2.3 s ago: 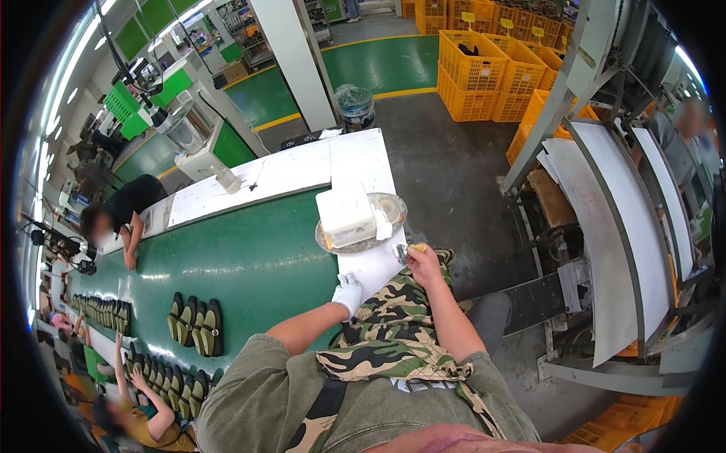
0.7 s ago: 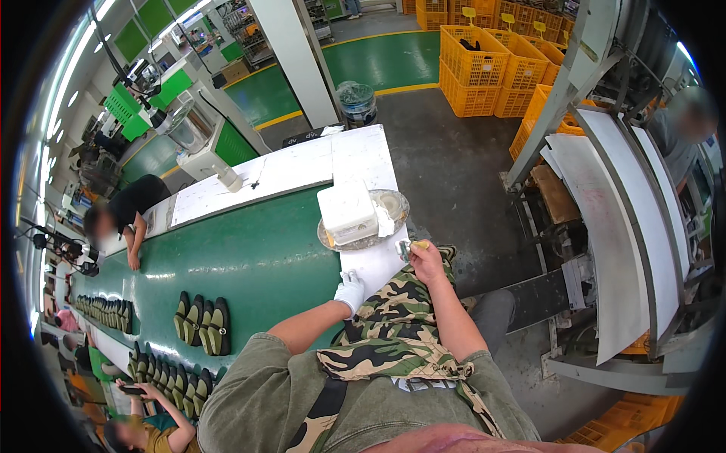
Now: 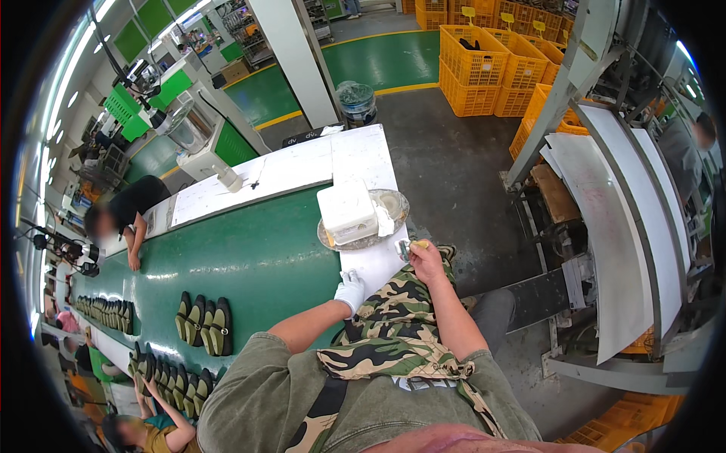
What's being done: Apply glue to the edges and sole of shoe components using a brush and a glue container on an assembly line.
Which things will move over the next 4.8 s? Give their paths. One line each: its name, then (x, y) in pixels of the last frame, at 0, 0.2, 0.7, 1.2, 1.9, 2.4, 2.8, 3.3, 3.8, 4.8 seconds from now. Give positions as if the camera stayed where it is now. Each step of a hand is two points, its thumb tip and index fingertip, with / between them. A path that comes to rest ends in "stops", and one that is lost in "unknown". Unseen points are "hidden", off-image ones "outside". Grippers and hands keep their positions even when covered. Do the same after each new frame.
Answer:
yellow-handled glue brush: (412, 247) (412, 247) (412, 248) (412, 247) (418, 246) (421, 248) (423, 243) (427, 210) (405, 198) (413, 204)
olive and black shoe: (222, 326) (222, 326) (222, 326) (222, 326) (222, 326) (222, 326) (222, 326) (234, 320) (249, 318) (282, 306)
left hand: (355, 290)/(355, 278) (355, 290)/(355, 278) (354, 291)/(355, 278) (355, 290)/(355, 278) (359, 291)/(357, 280) (363, 290)/(359, 279) (342, 302)/(334, 281) (243, 328)/(232, 325) (262, 332)/(250, 328) (287, 321)/(283, 325)
right hand: (412, 246)/(416, 245) (412, 245)/(416, 245) (412, 246)/(415, 245) (413, 245)/(416, 244) (420, 244)/(420, 243) (422, 244)/(421, 243) (425, 242)/(423, 240) (424, 211)/(430, 209) (410, 200)/(411, 196) (414, 206)/(420, 203)

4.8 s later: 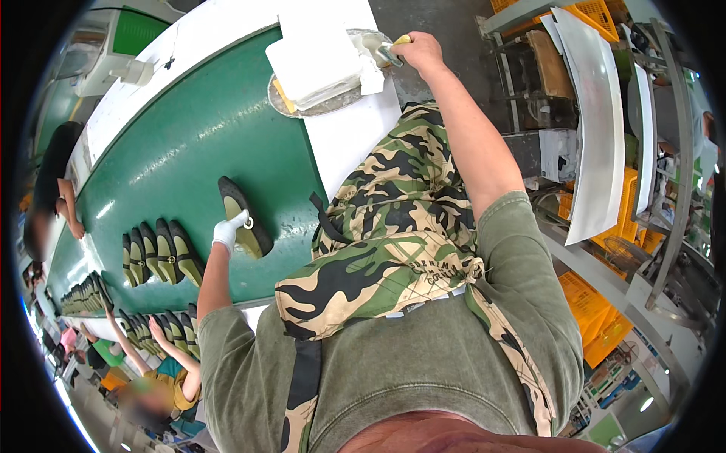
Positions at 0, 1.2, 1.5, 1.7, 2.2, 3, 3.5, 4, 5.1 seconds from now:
yellow-handled glue brush: (394, 48) (413, 73) (425, 95) (450, 105) (525, 72) (520, 128) (542, 130) (513, 207) (493, 132)
olive and black shoe: (244, 217) (335, 211) (374, 226) (437, 252) (508, 268) (538, 284) (545, 266) (558, 243) (680, 197)
left hand: (249, 215)/(244, 217) (332, 134)/(324, 92) (350, 133)/(343, 94) (393, 137)/(394, 87) (415, 172)/(432, 122) (433, 127)/(452, 113) (446, 114)/(465, 119) (466, 104)/(477, 105) (665, 92)/(654, 86)
right hand: (396, 50)/(401, 47) (406, 78)/(418, 69) (420, 99)/(433, 88) (445, 111)/(457, 96) (524, 77)/(537, 70) (510, 136)/(528, 136) (536, 135)/(547, 133) (507, 217)/(522, 212) (492, 132)/(494, 132)

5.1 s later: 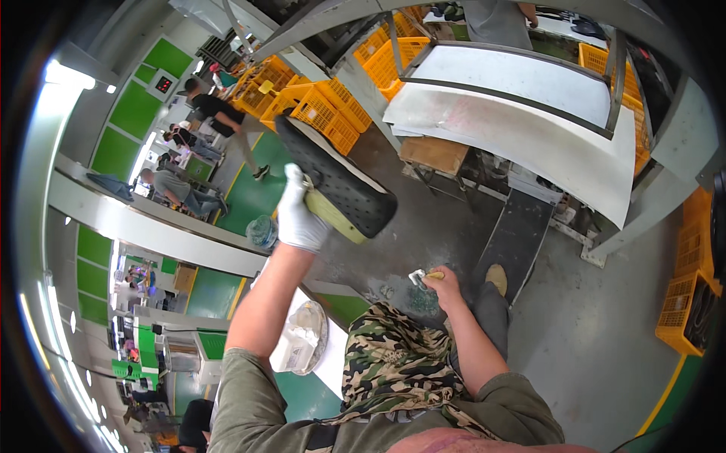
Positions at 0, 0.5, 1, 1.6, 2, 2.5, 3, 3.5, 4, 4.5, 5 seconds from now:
yellow-handled glue brush: (425, 276) (422, 271) (425, 267) (454, 264) (405, 257) (306, 340) (297, 340) (275, 348) (250, 354) (240, 329) (254, 334)
olive and black shoe: hidden hidden hidden outside outside (260, 403) (238, 399) (236, 399) (234, 392) (235, 397) (240, 402)
left hand: (287, 163)/(311, 151) outside (234, 153)/(224, 140) (324, 451)/outside (330, 446)/outside (287, 392)/(290, 382) (289, 379)/(270, 367) (292, 375)/(268, 362) (294, 378)/(273, 361) (290, 386)/(284, 358) (282, 385)/(290, 360)
right hand: (422, 279)/(427, 275) (420, 273)/(426, 270) (426, 269)/(430, 265) (455, 259)/(455, 259) (403, 255)/(405, 251) (305, 342)/(308, 336) (293, 342)/(298, 337) (273, 352)/(278, 347) (246, 357)/(249, 349) (242, 334)/(244, 328) (256, 338)/(258, 332)

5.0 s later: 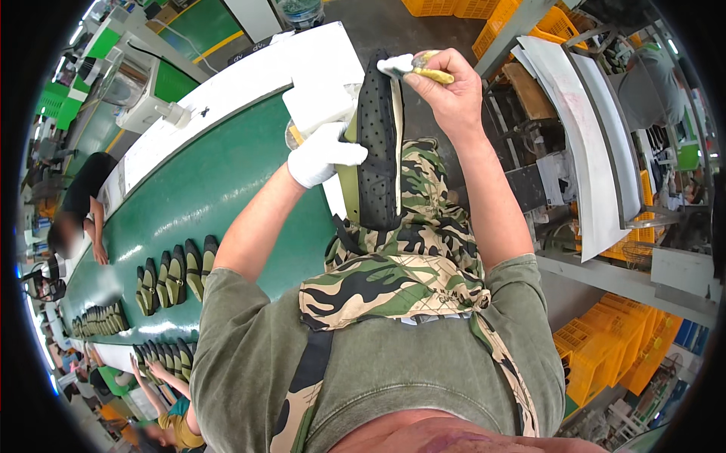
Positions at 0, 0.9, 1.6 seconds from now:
yellow-handled glue brush: (414, 70) (434, 146) (489, 176)
olive and black shoe: (374, 145) (389, 130) (434, 127)
left hand: (365, 154)/(380, 130) (377, 117)/(392, 98) (426, 116)/(430, 99)
right hand: (409, 76)/(427, 74) (429, 154)/(444, 147) (484, 181)/(496, 179)

